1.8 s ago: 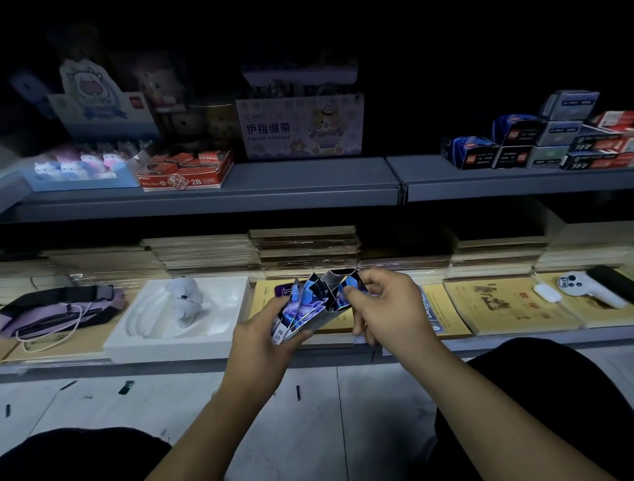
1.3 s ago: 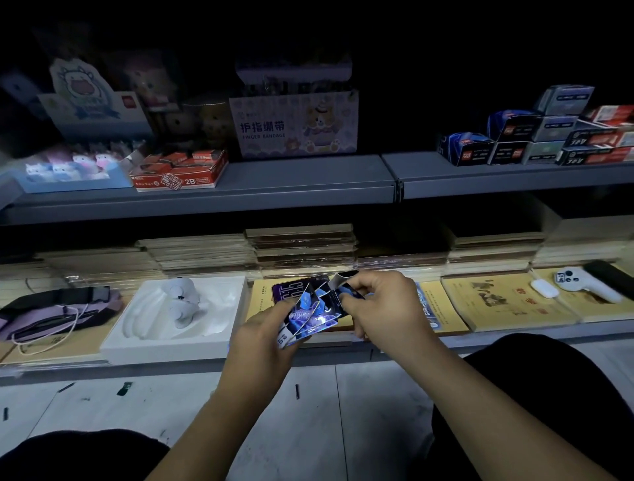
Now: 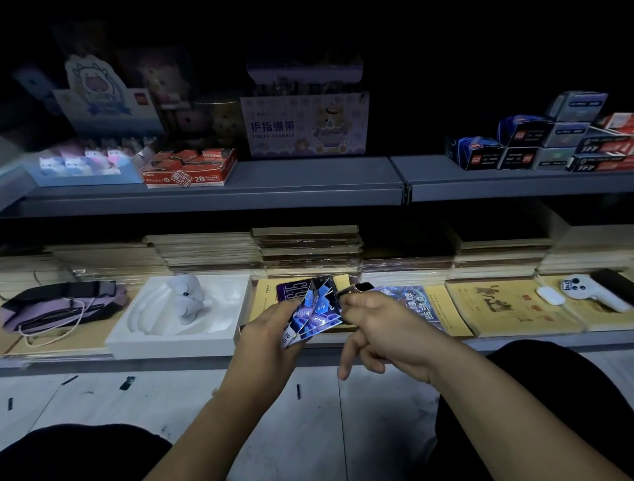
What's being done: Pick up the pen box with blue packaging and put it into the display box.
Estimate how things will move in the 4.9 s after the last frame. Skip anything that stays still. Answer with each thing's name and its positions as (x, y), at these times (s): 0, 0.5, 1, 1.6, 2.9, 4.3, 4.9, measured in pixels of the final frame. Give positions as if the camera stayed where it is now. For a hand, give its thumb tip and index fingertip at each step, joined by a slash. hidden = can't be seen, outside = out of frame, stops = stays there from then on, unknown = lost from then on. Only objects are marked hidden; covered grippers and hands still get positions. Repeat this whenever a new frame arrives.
open pen refill carton: (335, 305) (340, 303) (323, 309) (325, 303) (330, 292) (324, 318) (326, 311)
bunch of blue refill packets: (310, 314) (313, 314) (278, 302) (272, 307) (303, 307) (299, 308) (291, 304)
blue pen refill packet: hidden hidden hidden hidden hidden (324, 292) (362, 259)
left hand: (306, 334)/(304, 296) (320, 330)/(312, 302) (317, 323)/(307, 288) (318, 332)/(307, 297) (334, 328)/(308, 310) (324, 332)/(304, 304) (320, 328)/(296, 304)
right hand: (345, 308)/(330, 308) (349, 303)/(330, 312) (321, 313)/(339, 265) (323, 304)/(329, 269) (335, 284)/(335, 302) (341, 278)/(340, 300) (375, 252)/(370, 276)

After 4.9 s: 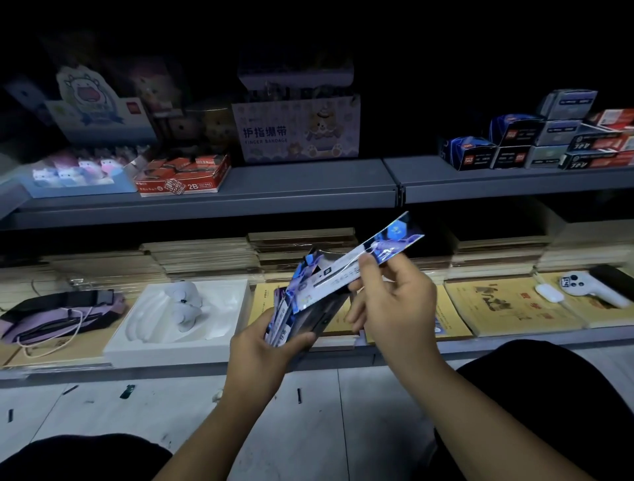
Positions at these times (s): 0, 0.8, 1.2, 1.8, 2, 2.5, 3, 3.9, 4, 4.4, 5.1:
open pen refill carton: (321, 315) (310, 303) (320, 308) (321, 306) (319, 308) (328, 314) (328, 316) (325, 324) (325, 319) (323, 319) (305, 303)
bunch of blue refill packets: (286, 309) (271, 306) (285, 306) (287, 308) (288, 307) (303, 310) (304, 310) (300, 320) (295, 319) (289, 324) (275, 304)
blue pen refill packet: (355, 263) (390, 243) (382, 249) (357, 280) (353, 287) hidden hidden hidden hidden hidden hidden
blue pen refill packet: hidden hidden hidden hidden hidden hidden hidden (310, 310) (312, 305) (319, 289) (394, 247)
left hand: (315, 333)/(291, 310) (310, 335)/(289, 313) (313, 336)/(292, 314) (313, 334)/(289, 309) (311, 333)/(286, 302) (314, 339)/(293, 305) (310, 338)/(296, 312) (313, 343)/(294, 305) (310, 338)/(292, 302) (313, 339)/(295, 301) (303, 330)/(279, 302)
right hand: (367, 256)/(363, 280) (398, 241)/(394, 264) (392, 245)/(387, 269) (365, 262)/(363, 271) (357, 279)/(354, 290) (350, 293)/(340, 301) (340, 309)/(324, 317) (326, 289)/(344, 307) (338, 277)/(348, 293) (330, 283)/(328, 294) (400, 252)/(404, 256)

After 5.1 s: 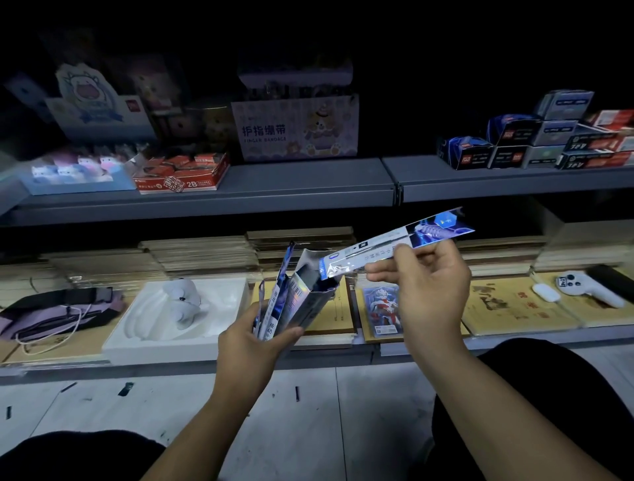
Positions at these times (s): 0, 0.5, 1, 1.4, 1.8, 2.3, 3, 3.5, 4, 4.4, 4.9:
open pen refill carton: (303, 300) (322, 303) (333, 307) (329, 302) (345, 311) (336, 321) (329, 319) (307, 314) (307, 313) (310, 313) (303, 319)
bunch of blue refill packets: (273, 301) (284, 307) (298, 307) (297, 300) (321, 306) (311, 319) (307, 317) (284, 310) (282, 310) (280, 317) (271, 314)
blue pen refill packet: (391, 245) (368, 264) (382, 275) (369, 275) (381, 292) hidden hidden hidden hidden hidden hidden
blue pen refill packet: hidden hidden hidden hidden hidden hidden hidden hidden hidden (301, 298) (303, 284)
left hand: (301, 327)/(277, 299) (315, 341)/(286, 308) (322, 344)/(302, 315) (322, 332)/(300, 298) (337, 340)/(318, 307) (323, 352)/(312, 322) (322, 347)/(307, 319) (303, 339)/(286, 315) (307, 338)/(289, 314) (300, 337)/(289, 308) (299, 336)/(280, 312)
right hand: (398, 249)/(401, 253) (362, 276)/(373, 289) (368, 270)/(368, 283) (356, 279)/(359, 292) (372, 297)/(371, 315) (355, 314)/(341, 324) (358, 307)/(346, 314) (334, 306)/(324, 317) (312, 261)/(308, 261) (320, 252)/(317, 264) (309, 270)/(310, 280)

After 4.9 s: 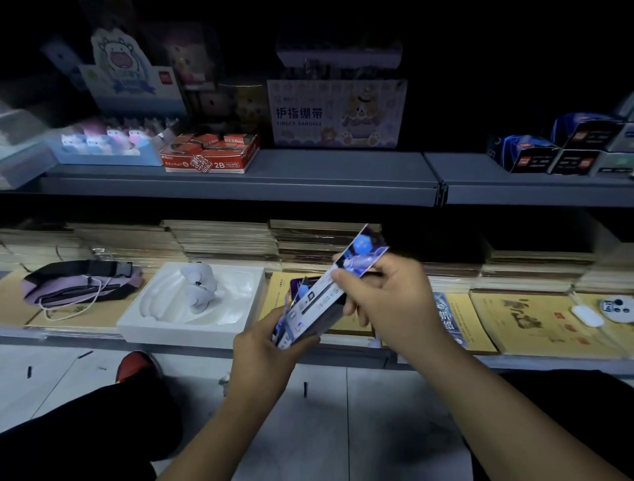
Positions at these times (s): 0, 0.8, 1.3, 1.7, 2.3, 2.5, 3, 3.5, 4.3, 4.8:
open pen refill carton: (325, 321) (324, 311) (327, 313) (334, 313) (342, 317) (349, 322) (352, 321) (349, 322) (334, 323) (336, 321)
bunch of blue refill packets: (291, 312) (286, 315) (298, 319) (306, 320) (309, 321) (317, 326) (323, 325) (320, 326) (317, 318) (295, 328)
blue pen refill packet: (331, 286) (386, 267) (366, 282) (369, 296) hidden hidden hidden hidden hidden hidden
left hand: (319, 339)/(301, 311) (325, 337)/(302, 306) (326, 338)/(313, 317) (325, 339)/(317, 314) (324, 339)/(316, 311) (324, 344)/(316, 313) (321, 341)/(317, 305) (320, 344)/(318, 311) (321, 336)/(314, 308) (322, 337)/(314, 304)
right hand: (339, 270)/(340, 282) (386, 265)/(390, 274) (362, 281)/(368, 292) (362, 298)/(354, 305) (361, 321)/(349, 324) (366, 325)/(348, 314) (375, 321)/(357, 319) (373, 320)/(345, 314) (348, 295)/(350, 307) (350, 281)/(359, 299)

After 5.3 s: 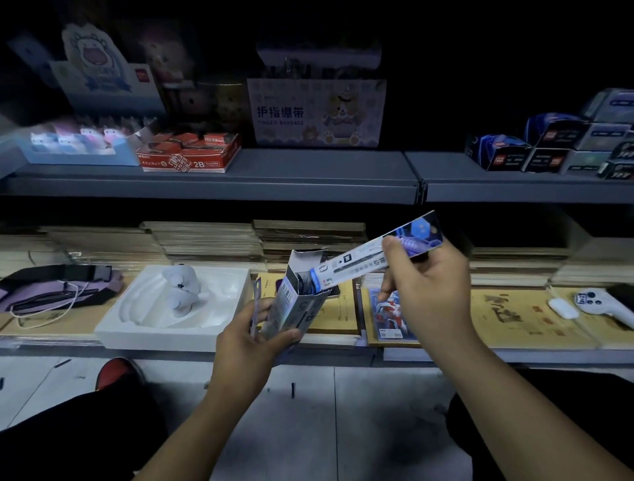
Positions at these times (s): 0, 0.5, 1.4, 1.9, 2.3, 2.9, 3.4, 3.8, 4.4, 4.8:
open pen refill carton: (295, 303) (305, 309) (314, 319) (312, 328) (317, 325) (311, 315) (312, 317) (302, 301) (307, 307) (314, 309)
bunch of blue refill packets: (257, 305) (271, 318) (278, 330) (274, 336) (285, 329) (282, 321) (279, 325) (261, 296) (271, 311) (286, 319)
blue pen refill packet: (373, 255) (348, 280) (350, 304) hidden hidden hidden hidden hidden hidden hidden
left hand: (300, 330)/(281, 301) (309, 333)/(296, 305) (303, 345)/(295, 309) (296, 347)/(295, 313) (302, 338)/(302, 304) (303, 333)/(301, 300) (305, 340)/(299, 304) (307, 327)/(287, 297) (312, 334)/(293, 299) (308, 337)/(297, 297)
right hand: (392, 239)/(391, 264) (336, 285)/(349, 305) (351, 323)/(326, 324) (337, 328)/(314, 330) (340, 330)/(314, 315) (340, 310)/(316, 318) (340, 315)/(311, 321) (351, 272)/(339, 262) (344, 280)/(332, 276) (349, 296)/(345, 299)

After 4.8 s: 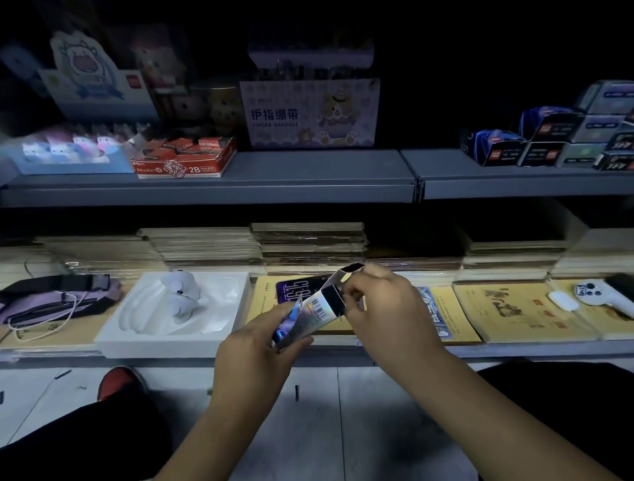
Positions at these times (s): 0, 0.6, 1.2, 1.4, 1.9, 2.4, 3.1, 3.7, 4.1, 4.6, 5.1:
open pen refill carton: (315, 311) (316, 319) (318, 321) (308, 318) (312, 318) (310, 314) (314, 318) (322, 323) (322, 323) (323, 324) (313, 316)
bunch of blue refill packets: (287, 323) (288, 330) (283, 338) (280, 334) (276, 312) (277, 315) (291, 323) (299, 324) (302, 327) (302, 327) (294, 317)
left hand: (310, 340)/(298, 301) (308, 341)/(298, 309) (309, 344)/(296, 308) (315, 342)/(305, 310) (318, 333)/(303, 296) (322, 336)/(299, 306) (308, 340)/(298, 306) (301, 346)/(295, 314) (302, 348)/(295, 314) (303, 341)/(298, 306) (294, 343)/(286, 310)
right hand: (350, 297)/(346, 301) (350, 306)/(331, 320) (346, 304)/(320, 319) (343, 294)/(332, 307) (334, 284)/(328, 275) (333, 290)/(321, 282) (343, 304)/(330, 311) (339, 315)/(319, 333) (336, 313)/(307, 324) (336, 310)/(312, 325) (315, 292)/(321, 314)

